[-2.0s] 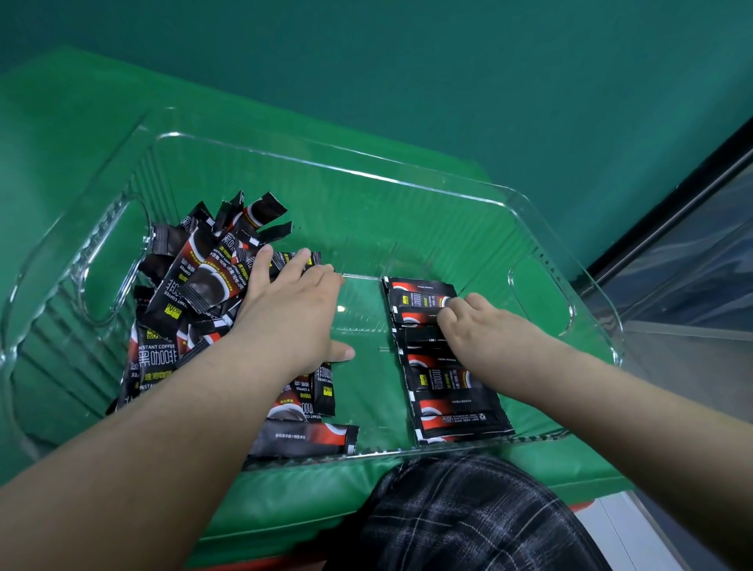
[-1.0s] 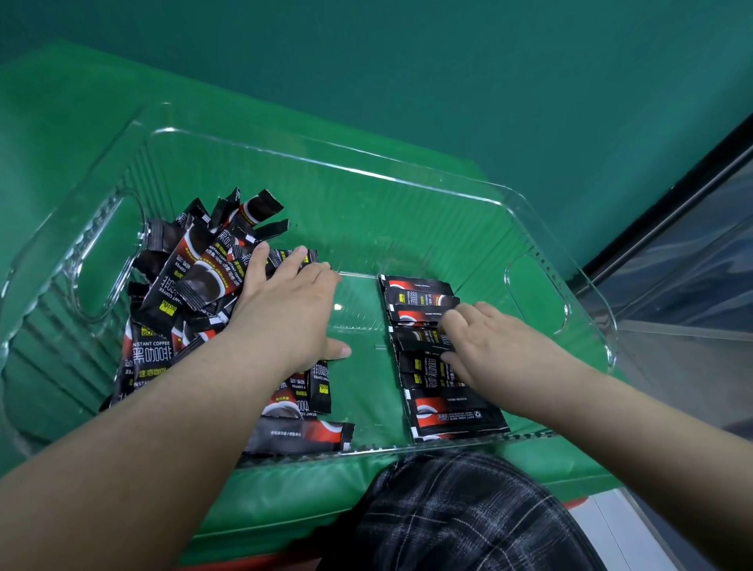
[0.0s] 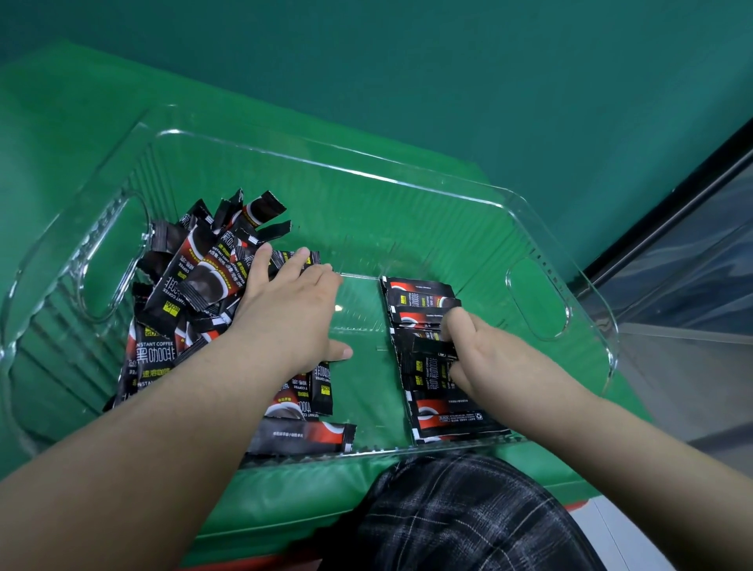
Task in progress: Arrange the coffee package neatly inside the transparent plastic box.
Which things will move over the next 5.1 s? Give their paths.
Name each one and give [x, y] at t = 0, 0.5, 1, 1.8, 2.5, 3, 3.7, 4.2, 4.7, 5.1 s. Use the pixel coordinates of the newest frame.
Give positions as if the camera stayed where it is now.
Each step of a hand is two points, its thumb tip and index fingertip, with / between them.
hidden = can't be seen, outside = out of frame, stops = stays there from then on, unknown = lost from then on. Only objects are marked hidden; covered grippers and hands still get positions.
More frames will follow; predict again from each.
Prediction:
black coffee sachet: [431, 348] [426, 340] [426, 338] [426, 358] [433, 344] [416, 377] [422, 388] [433, 378] stops
black coffee sachet: [321, 385] [321, 385] [321, 385] [321, 385] [321, 385] [321, 385] [321, 385] [321, 385] [324, 379] [361, 341]
left hand: [359, 343]/[341, 262] [360, 341]/[342, 263] [359, 342]/[341, 263] [360, 342]/[342, 263] [359, 342]/[341, 263] [359, 342]/[341, 263] [359, 342]/[341, 263] [359, 341]/[341, 264] [348, 301]/[339, 264] [333, 286]/[337, 261]
right hand: [454, 352]/[451, 345] [425, 344]/[429, 325] [429, 356]/[442, 336] [451, 367]/[450, 355] [440, 347]/[438, 324] [449, 371]/[437, 356] [428, 378]/[386, 363] [432, 352]/[376, 337] [304, 372]/[369, 376] [365, 365]/[399, 369]

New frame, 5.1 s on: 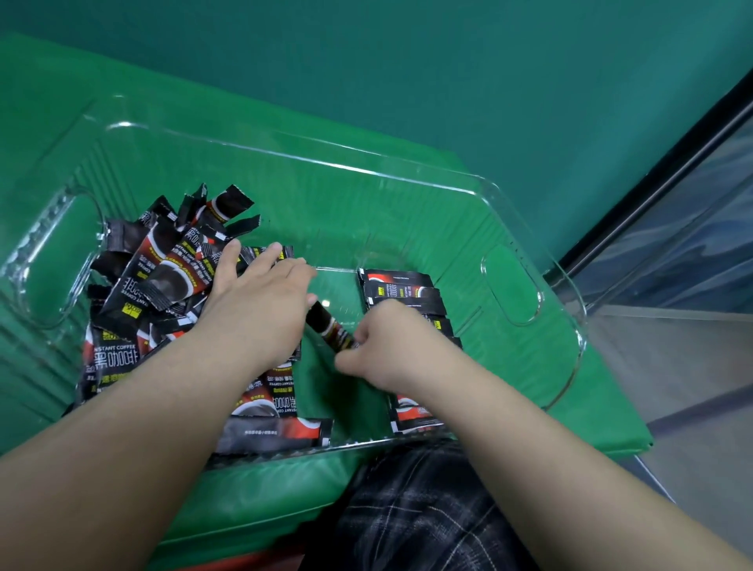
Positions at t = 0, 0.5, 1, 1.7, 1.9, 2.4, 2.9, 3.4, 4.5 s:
black coffee sachet: [338, 334] [424, 360] [427, 393] stops
black coffee sachet: [273, 434] [273, 434] [273, 434] [273, 434] [273, 434] [273, 434] [273, 434] [270, 435] [423, 400]
right hand: [341, 358]/[374, 361] [439, 356]/[435, 361] [419, 390]/[413, 370] [436, 313]/[405, 293] [434, 314]/[406, 294] [410, 308]/[417, 303] [392, 322]/[354, 307] [295, 417]/[306, 407] [456, 398]/[453, 400]

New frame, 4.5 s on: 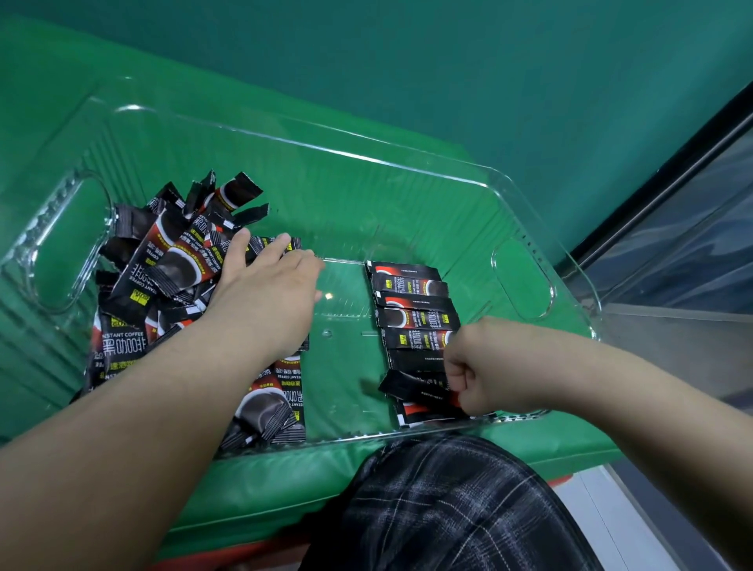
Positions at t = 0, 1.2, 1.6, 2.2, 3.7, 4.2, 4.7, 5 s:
black coffee sachet: [431, 394] [438, 399] [448, 408] [436, 414] [435, 403] stops
black coffee sachet: hidden hidden hidden hidden [385, 302] [361, 294] [400, 247] [406, 237]
left hand: [313, 276]/[317, 249] [312, 276]/[316, 250] [313, 278]/[317, 250] [314, 278]/[316, 249] [355, 273]/[338, 264] [313, 293]/[335, 262] [339, 282]/[318, 238] [339, 281]/[317, 236]
right hand: [464, 393]/[461, 395] [471, 381]/[463, 384] [482, 380]/[474, 395] [404, 401]/[376, 414] [404, 294]/[404, 298] [340, 306]/[351, 280] [405, 259]/[415, 249] [427, 258]/[420, 242]

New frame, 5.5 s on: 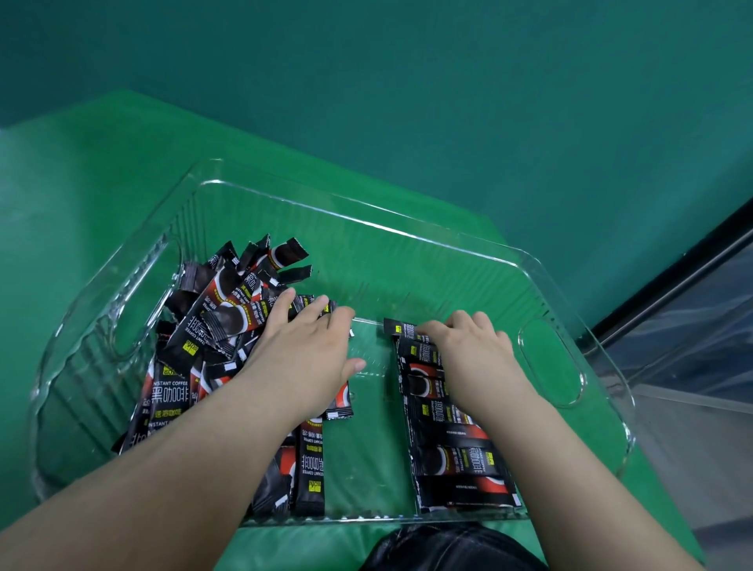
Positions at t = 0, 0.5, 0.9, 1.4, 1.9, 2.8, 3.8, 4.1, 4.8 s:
black coffee sachet: [339, 400] [339, 400] [339, 400] [366, 383] [442, 357] [428, 356] [441, 355] [441, 353] [439, 333]
left hand: [369, 344]/[350, 299] [365, 343]/[349, 301] [307, 348]/[350, 279] [303, 344]/[334, 262] [302, 349]/[337, 270] [302, 352]/[338, 274] [304, 350]/[339, 273] stops
right hand: [463, 356]/[418, 311] [427, 354]/[382, 316] [343, 366]/[355, 360] [349, 362]/[363, 381] [443, 344]/[442, 352] [420, 369]/[426, 346] [435, 352]/[434, 350] [435, 347]/[434, 347] [444, 339]/[452, 342]

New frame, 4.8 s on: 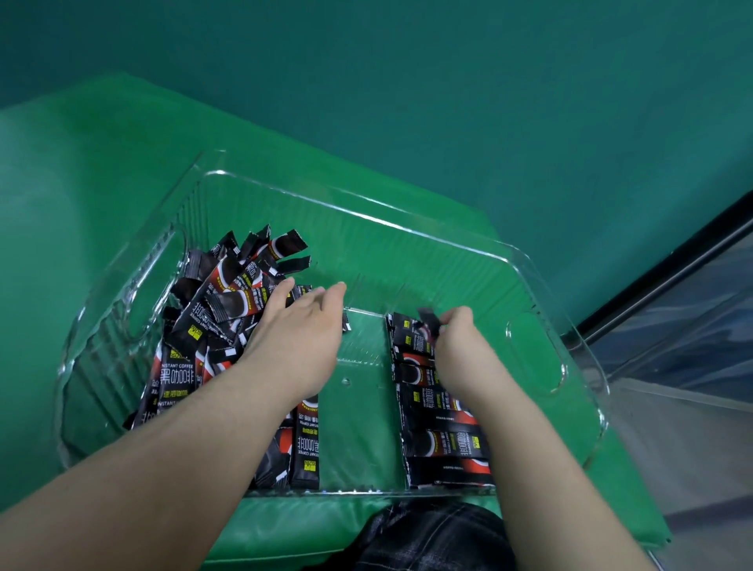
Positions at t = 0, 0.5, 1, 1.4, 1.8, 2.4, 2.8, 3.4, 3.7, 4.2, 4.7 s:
black coffee sachet: [432, 324] [413, 352] [401, 356] [398, 350] [455, 322] [426, 343] [443, 336] [427, 374] [429, 371] hidden hidden
left hand: [302, 334]/[338, 265] [306, 332]/[341, 268] [310, 330]/[335, 273] [312, 326]/[335, 274] [312, 327]/[336, 272] [309, 332]/[344, 269] [307, 333]/[342, 268] [310, 331]/[343, 268] [315, 329]/[342, 270] [314, 329]/[339, 271] [345, 330]/[335, 263]
right hand: [436, 330]/[444, 333] [441, 375]/[425, 315] [420, 378]/[418, 322] [417, 384]/[406, 319] [433, 316]/[448, 324] [441, 363]/[415, 342] [417, 351]/[442, 326] [436, 384]/[427, 355] [436, 372]/[432, 359] [381, 386]/[382, 338] [355, 330]/[354, 301]

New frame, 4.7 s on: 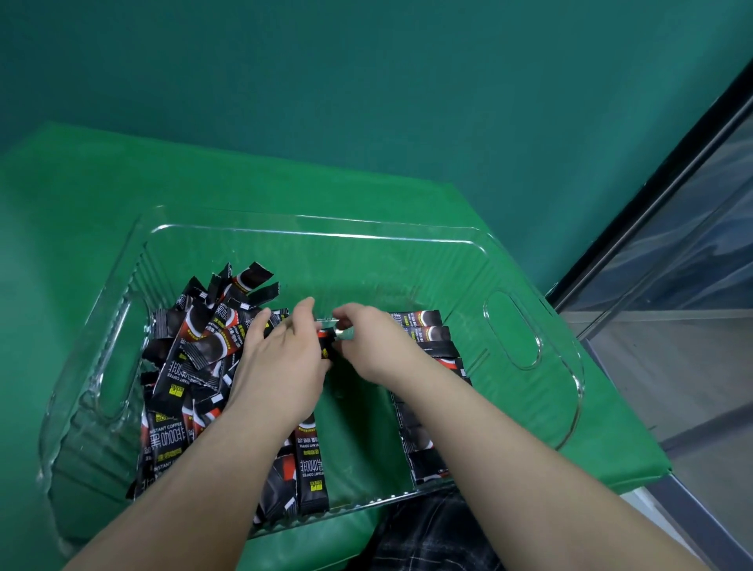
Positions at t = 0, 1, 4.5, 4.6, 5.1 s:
black coffee sachet: [327, 336] [357, 342] [405, 390] [401, 391] [417, 390]
left hand: [329, 344]/[305, 282] [342, 339]/[327, 337] [296, 353]/[313, 295] stops
right hand: [339, 341]/[333, 313] [370, 334]/[372, 330] [432, 407]/[380, 402] [424, 408]/[371, 404] [418, 399]/[369, 388]

